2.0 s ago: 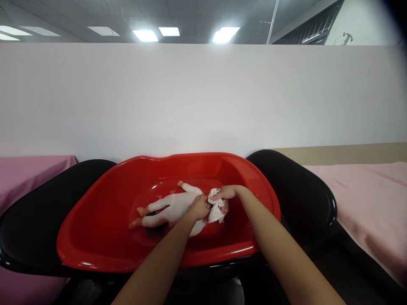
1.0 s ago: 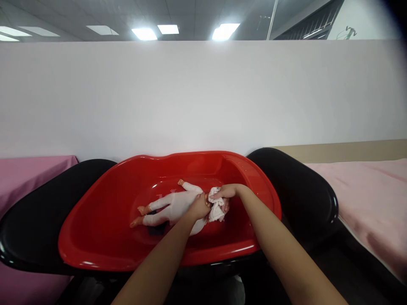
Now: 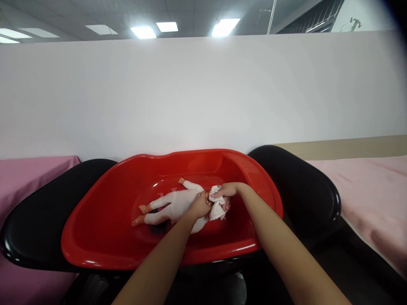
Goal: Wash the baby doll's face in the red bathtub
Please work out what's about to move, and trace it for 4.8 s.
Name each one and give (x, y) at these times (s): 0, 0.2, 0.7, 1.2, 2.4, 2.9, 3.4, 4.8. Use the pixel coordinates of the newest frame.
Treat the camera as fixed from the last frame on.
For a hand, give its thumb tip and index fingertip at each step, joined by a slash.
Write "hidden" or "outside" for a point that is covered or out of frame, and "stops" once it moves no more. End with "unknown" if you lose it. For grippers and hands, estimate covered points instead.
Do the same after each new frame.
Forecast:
right hand: (210, 197)/(222, 207) (211, 197)/(221, 206) (210, 198)/(221, 206) (211, 199)/(220, 205) (211, 198)/(220, 205) (209, 197)/(219, 207) (209, 191)/(216, 198) (209, 192)/(215, 199)

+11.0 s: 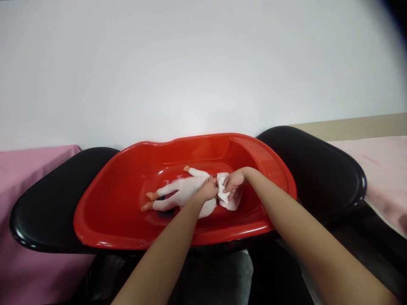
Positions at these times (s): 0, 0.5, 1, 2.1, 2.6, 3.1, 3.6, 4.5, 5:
right hand: (222, 195)/(224, 195) (235, 199)/(233, 198) (222, 193)/(225, 195) (222, 192)/(225, 194) (223, 193)/(226, 195) (223, 195)/(226, 196) stops

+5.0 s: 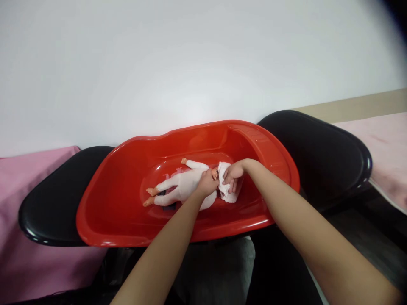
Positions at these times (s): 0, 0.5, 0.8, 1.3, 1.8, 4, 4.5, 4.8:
right hand: (222, 187)/(226, 187) (223, 188)/(227, 188) (223, 188)/(227, 187) (221, 188)/(227, 188) (217, 176)/(222, 178) (217, 186)/(223, 185) (228, 190)/(234, 188) (229, 190)/(234, 187)

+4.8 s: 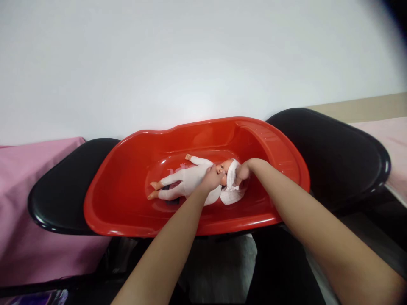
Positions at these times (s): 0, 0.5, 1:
right hand: (235, 188)/(239, 185) (225, 184)/(230, 185) (227, 184)/(235, 187)

